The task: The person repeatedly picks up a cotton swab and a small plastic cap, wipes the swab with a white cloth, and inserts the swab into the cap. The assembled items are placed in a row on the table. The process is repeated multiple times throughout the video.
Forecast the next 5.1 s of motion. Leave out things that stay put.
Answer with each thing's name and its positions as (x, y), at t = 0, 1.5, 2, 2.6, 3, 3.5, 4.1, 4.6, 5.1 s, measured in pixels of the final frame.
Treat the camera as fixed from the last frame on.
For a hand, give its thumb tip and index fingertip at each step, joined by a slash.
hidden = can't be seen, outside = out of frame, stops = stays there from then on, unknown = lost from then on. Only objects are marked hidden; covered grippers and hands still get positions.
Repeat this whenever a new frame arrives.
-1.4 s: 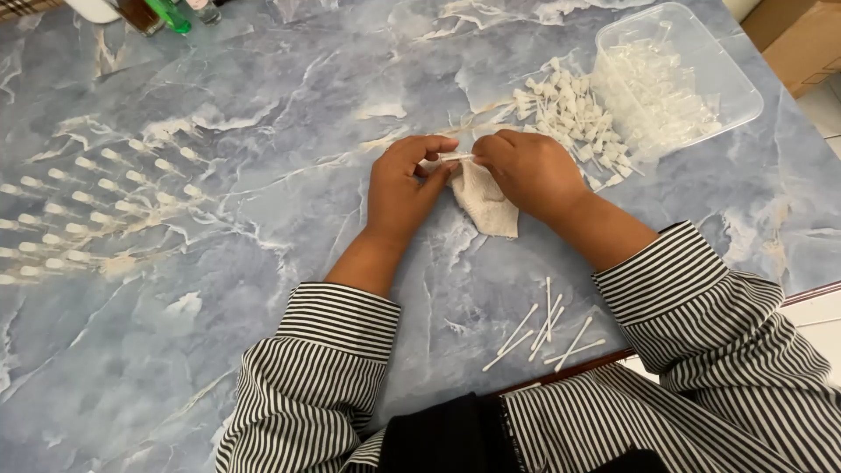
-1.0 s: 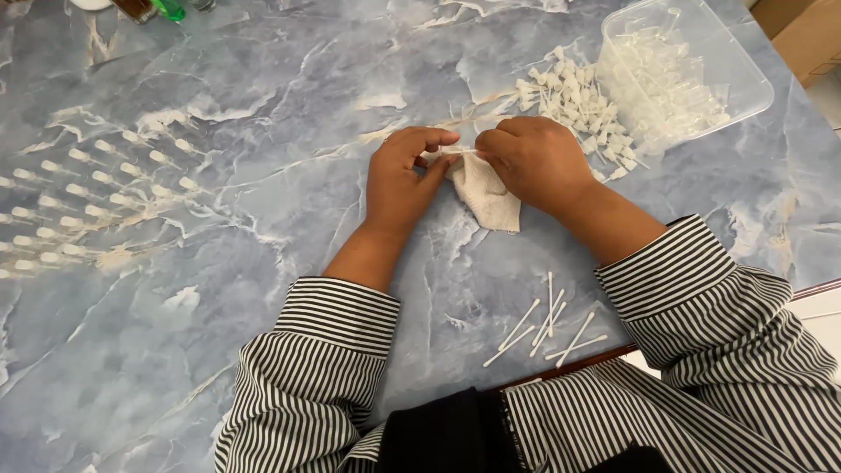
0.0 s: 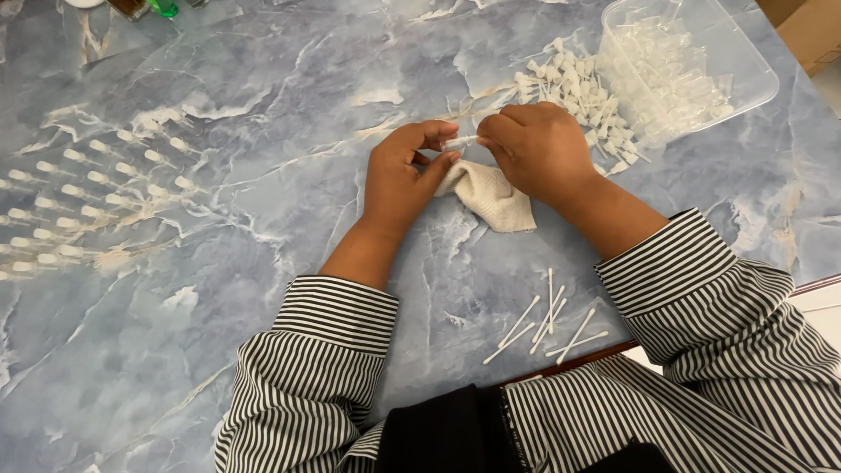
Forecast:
white cloth: (491, 196) (491, 196) (491, 196) (483, 205) (490, 249) stops
white cotton swab: (473, 139) (475, 145) (471, 135) (482, 187) (490, 222) stops
small clear vial: (451, 143) (451, 145) (439, 138) (435, 123) (441, 130) (448, 138) (451, 140) hidden hidden
left hand: (459, 151)/(454, 128) (459, 151)/(456, 131) (451, 145)/(448, 123) (433, 132)/(436, 114) (446, 134)/(442, 115) (448, 147)/(450, 126) (451, 154)/(453, 130) (467, 158)/(438, 94) (537, 130)/(541, 98)
right hand: (482, 131)/(494, 138) (483, 138)/(491, 144) (489, 131)/(495, 135) (476, 171)/(479, 169) (473, 160)/(468, 142) (467, 171)/(460, 136) (467, 172)/(460, 143) (490, 136)/(483, 125) (582, 96)/(583, 85)

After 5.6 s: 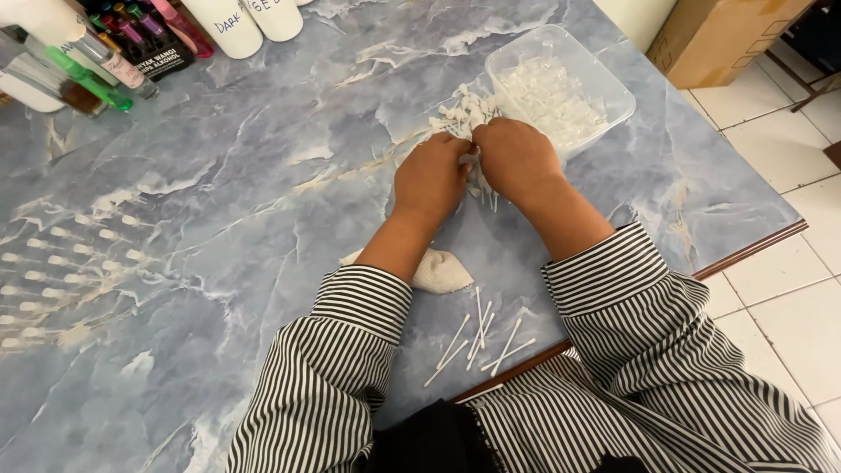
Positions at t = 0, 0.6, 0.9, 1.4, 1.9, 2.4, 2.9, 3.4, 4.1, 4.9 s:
white cotton swab: (409, 252) (409, 252) (409, 252) (409, 252) (409, 252) (409, 252) (409, 252) (409, 252) (389, 247) (366, 200)
white plastic cap with thin stem: hidden hidden hidden (467, 144) (463, 127) (432, 142) (359, 187) (336, 195) (328, 196) (345, 201)
left hand: (467, 169)/(473, 154) (469, 162)/(474, 155) (471, 160)/(476, 152) (466, 148)/(471, 131) (463, 133)/(458, 115) (431, 153)/(426, 136) (355, 193)/(355, 180) (333, 198)/(337, 185) (324, 197)/(326, 191) (342, 201)/(343, 198)
right hand: (489, 153)/(490, 153) (491, 152)/(490, 157) (488, 152)/(486, 153) (484, 134)/(465, 109) (473, 132)/(461, 115) (443, 148)/(431, 127) (384, 180)/(371, 169) (394, 226)/(390, 220) (399, 244)/(408, 238) (377, 197)/(376, 197)

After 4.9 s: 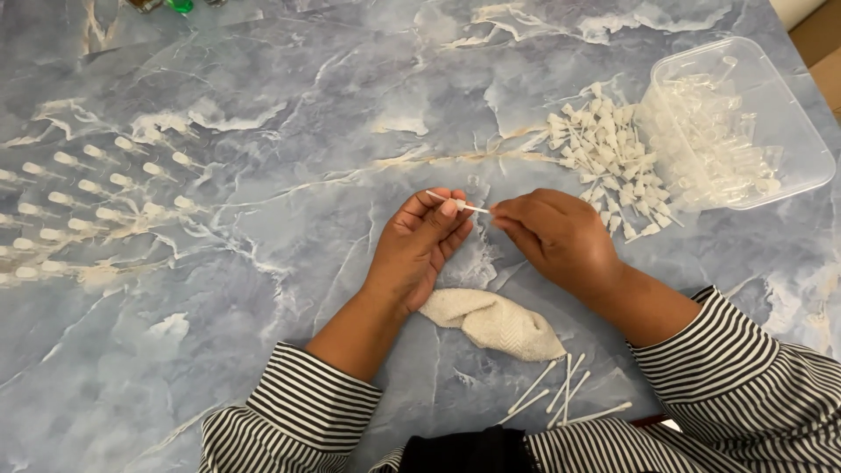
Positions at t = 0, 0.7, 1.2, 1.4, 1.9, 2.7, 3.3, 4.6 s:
white cloth: (493, 322) (493, 322) (493, 322) (493, 322) (480, 324) (490, 249) (495, 250) (465, 317)
white cotton swab: (484, 210) (484, 208) (480, 216) (482, 226) (479, 267) stops
white plastic cap with thin stem: (452, 202) (455, 203) (451, 200) (432, 191) (436, 191) hidden hidden (451, 199)
left hand: (450, 202)/(449, 197) (453, 204)/(450, 196) (446, 200)/(445, 191) (427, 192)/(425, 182) (434, 194)/(436, 181) (480, 239)/(475, 212) (490, 244)/(483, 213) (447, 200)/(455, 187)
right hand: (498, 211)/(496, 209) (497, 209)/(494, 207) (493, 218)/(490, 214) (495, 227)/(490, 224) (479, 346)/(467, 312) (493, 247)/(484, 213) (497, 239)/(492, 225) (482, 319)/(467, 298)

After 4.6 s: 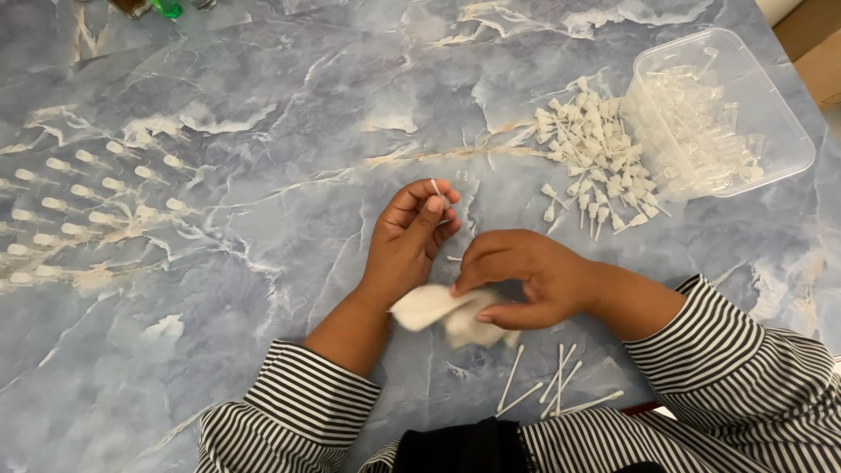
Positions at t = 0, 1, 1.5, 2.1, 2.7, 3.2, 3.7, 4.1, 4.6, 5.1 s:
small clear vial: (461, 177) (461, 177) (462, 190) (459, 194) (462, 202) (468, 199) (455, 185) (449, 182) (470, 213) (471, 201)
white plastic cap with thin stem: (440, 197) (492, 160) (463, 175) (453, 175) (455, 173) (465, 172) (475, 177) (470, 180) (473, 194) (474, 185)
left hand: (436, 198)/(445, 185) (463, 201)/(459, 147) (463, 202)/(466, 181) (463, 205)/(460, 195) (468, 213)/(467, 196) (468, 213)/(473, 201) (452, 192)/(448, 173) (446, 186)/(442, 155) (474, 224)/(476, 208) (474, 226)/(476, 204)
right hand: (471, 314)/(456, 294) (492, 165)/(487, 148) (475, 182)/(465, 171) (465, 190)/(458, 182) (456, 206)/(447, 173) (460, 202)/(458, 164) (483, 180)/(473, 172) (478, 187)/(473, 178) (469, 198)/(471, 179) (467, 206)/(469, 161)

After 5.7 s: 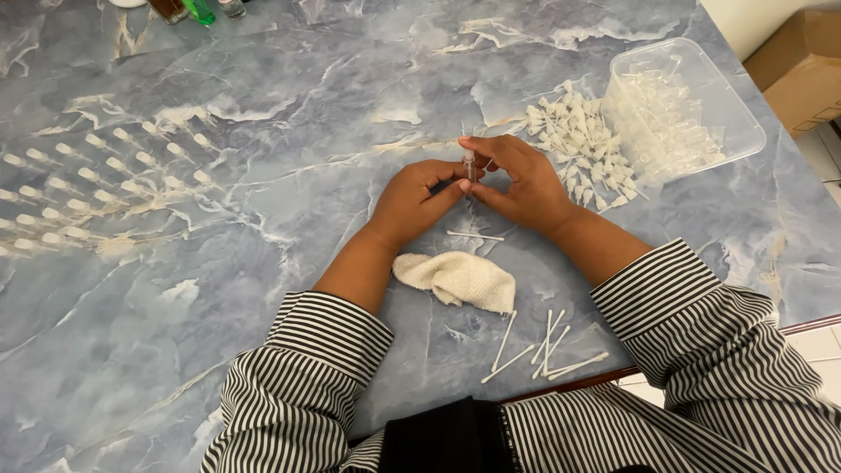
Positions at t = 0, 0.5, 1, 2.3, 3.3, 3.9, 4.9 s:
small clear vial: (469, 169) (472, 168) (471, 166) (118, 239) (117, 234) hidden hidden
white plastic cap with thin stem: (468, 155) (474, 156) (476, 154) (110, 227) (108, 223) hidden hidden
left hand: (472, 181)/(482, 174) (475, 181)/(476, 168) (469, 180)/(468, 158) (123, 266)/(98, 239) (157, 272)/(114, 246) (196, 275)/(170, 295) (505, 225)/(506, 190)
right hand: (465, 185)/(462, 138) (475, 175)/(467, 145) (471, 173)/(472, 146) (133, 235)/(123, 225) (137, 250)/(129, 222) (328, 262)/(303, 212) (505, 213)/(495, 204)

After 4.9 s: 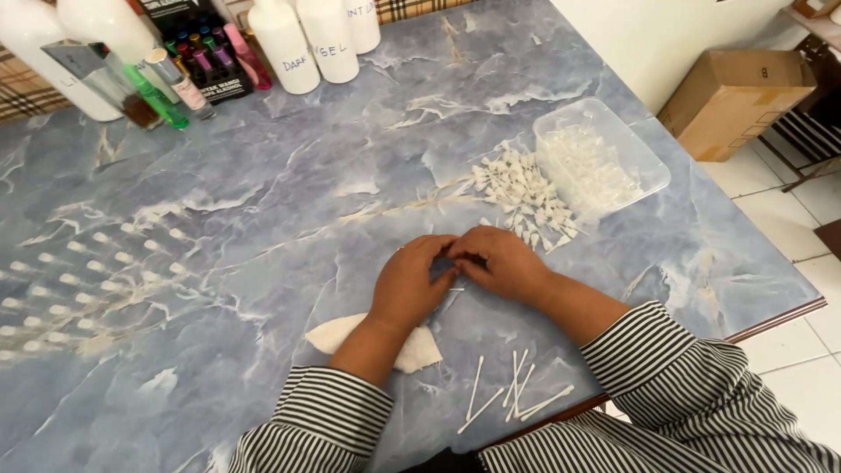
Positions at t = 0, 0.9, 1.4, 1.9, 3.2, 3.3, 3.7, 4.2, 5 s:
small clear vial: hidden hidden hidden hidden (460, 203) (452, 207) (435, 209) stops
left hand: (457, 274)/(455, 243) (538, 181)/(541, 156) (596, 142)/(599, 128) (591, 136)/(595, 127) (450, 218)/(444, 191) (443, 221)/(435, 193) (428, 223)/(419, 198) (428, 221)/(422, 200) (430, 220)/(426, 201)
right hand: (458, 263)/(448, 256) (580, 137)/(581, 114) (614, 144)/(606, 126) (607, 143)/(610, 137) (473, 206)/(468, 199) (465, 211)/(460, 201) (444, 212)/(442, 202) (446, 216)/(445, 208) (450, 215)/(448, 208)

